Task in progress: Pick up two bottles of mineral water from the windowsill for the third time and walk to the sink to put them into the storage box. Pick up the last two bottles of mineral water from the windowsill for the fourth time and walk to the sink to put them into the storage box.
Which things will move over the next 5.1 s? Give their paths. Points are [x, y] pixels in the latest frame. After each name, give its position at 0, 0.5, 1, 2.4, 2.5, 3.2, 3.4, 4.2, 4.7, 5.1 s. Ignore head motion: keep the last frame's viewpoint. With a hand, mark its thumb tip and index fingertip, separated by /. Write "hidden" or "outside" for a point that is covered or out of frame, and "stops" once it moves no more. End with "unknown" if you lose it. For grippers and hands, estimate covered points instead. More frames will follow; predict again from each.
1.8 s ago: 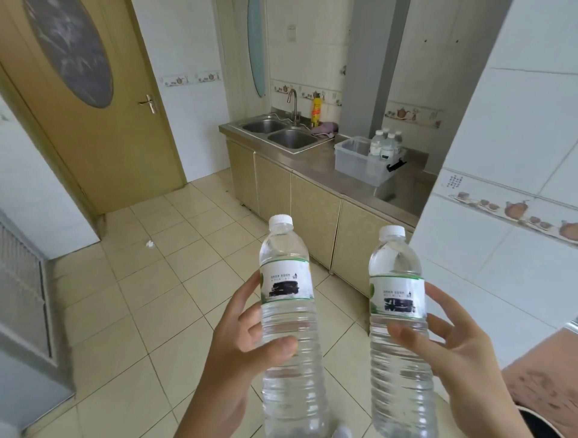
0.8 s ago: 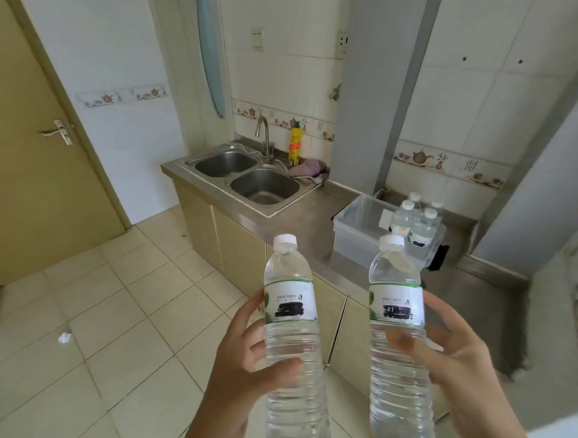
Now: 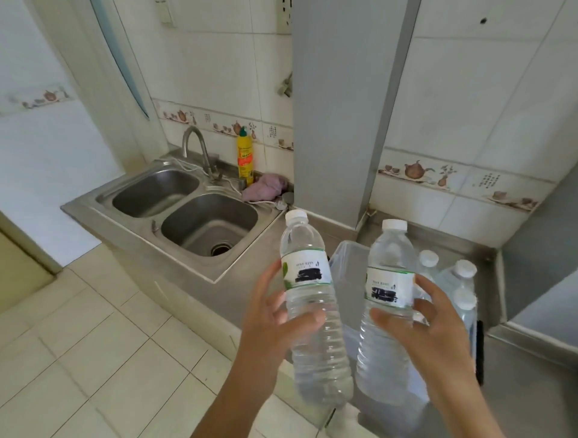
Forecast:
clear water bottle with white cap: [313, 309] [346, 233] [354, 247] [359, 250] [358, 250] [351, 261] [351, 261] hidden hidden hidden
clear water bottle with white cap: [388, 312] [382, 257] [384, 269] [380, 264] [380, 264] [382, 274] [382, 274] hidden hidden hidden
left hand: [329, 326]/[292, 263] [357, 251]/[346, 221] [366, 263]/[354, 231] [361, 260]/[371, 232] [360, 261]/[370, 233] [403, 331]/[424, 305] outside/[473, 416] unknown
right hand: [371, 312]/[410, 271] [357, 259]/[391, 238] [362, 261]/[391, 249] [379, 258]/[390, 237] [376, 258]/[386, 240] [418, 340]/[452, 325] outside unknown

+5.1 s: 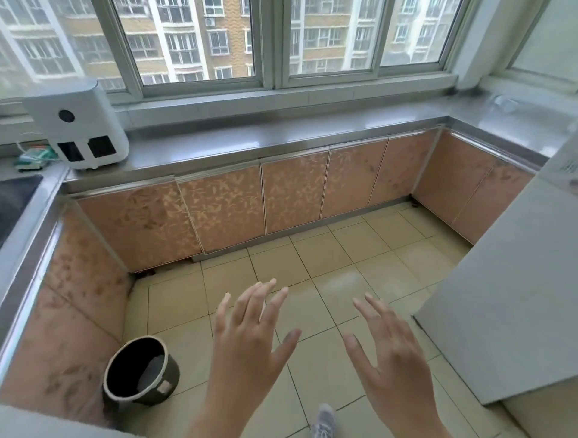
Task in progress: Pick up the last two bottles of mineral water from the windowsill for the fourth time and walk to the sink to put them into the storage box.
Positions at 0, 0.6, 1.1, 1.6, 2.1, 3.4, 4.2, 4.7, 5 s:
clear water bottle with white cap: [504, 103] [504, 103] [504, 103] [504, 103] [504, 103] [504, 103] [505, 103] [518, 106] [523, 109]
left hand: [296, 330]/[282, 292] [362, 194]/[352, 181] [382, 141]/[382, 133] [413, 120]/[409, 116] [442, 107]/[439, 104] [512, 93]/[509, 92] [517, 102]/[504, 97] [522, 109]/[527, 101] [525, 111]/[531, 105]
right hand: [350, 337]/[353, 305] [405, 195]/[407, 184] [416, 139]/[422, 134] [441, 121]/[445, 119] [470, 103]/[474, 103] [533, 90]/[536, 93] [542, 98]/[545, 102] [552, 118]/[563, 115] [565, 127]/[577, 120]

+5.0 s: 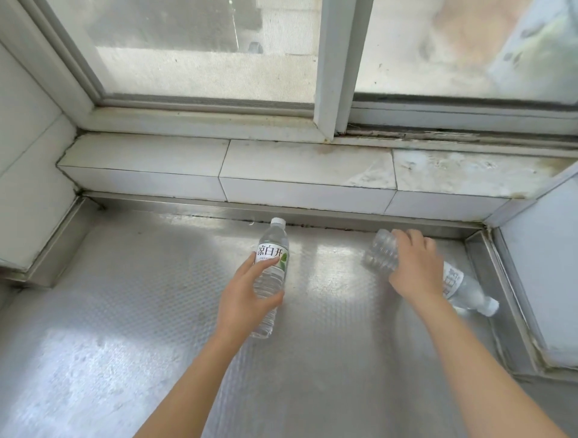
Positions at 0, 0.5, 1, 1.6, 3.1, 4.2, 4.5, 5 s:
clear water bottle with white cap: [269, 276] [275, 284] [289, 322] [327, 376] hidden hidden hidden hidden
clear water bottle with white cap: [431, 273] [405, 326] [364, 327] [421, 396] hidden hidden hidden hidden
left hand: [284, 292]/[279, 257] [291, 302]/[291, 266] [306, 342]/[282, 294] [345, 428]/[319, 339] unknown
right hand: [396, 274]/[396, 233] [380, 334]/[356, 292] [343, 352]/[376, 309] outside/[442, 364] unknown

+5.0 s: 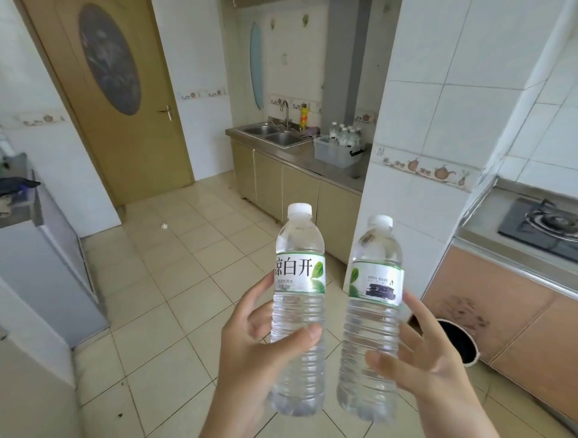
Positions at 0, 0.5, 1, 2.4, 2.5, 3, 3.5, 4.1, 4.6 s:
clear water bottle with white cap: [299, 310] [345, 200] [314, 153] [317, 115] [319, 113] [329, 119] [331, 124] [328, 138] [326, 131]
clear water bottle with white cap: [372, 318] [373, 196] [332, 153] [328, 120] [329, 117] [337, 125] [338, 126] [333, 135] [332, 132]
left hand: [322, 345]/[286, 276] [361, 210]/[331, 189] [323, 158]/[305, 146] [319, 118]/[315, 112] [321, 116]/[318, 111] [329, 123]/[331, 117] [331, 128]/[332, 122] [327, 142]/[329, 137] [327, 130]/[329, 129]
right hand: [375, 380]/[394, 286] [375, 214]/[380, 183] [333, 166]/[337, 146] [323, 126]/[334, 116] [323, 123]/[335, 114] [330, 127]/[341, 123] [332, 129]/[342, 124] [329, 139]/[337, 130] [332, 132]/[340, 125]

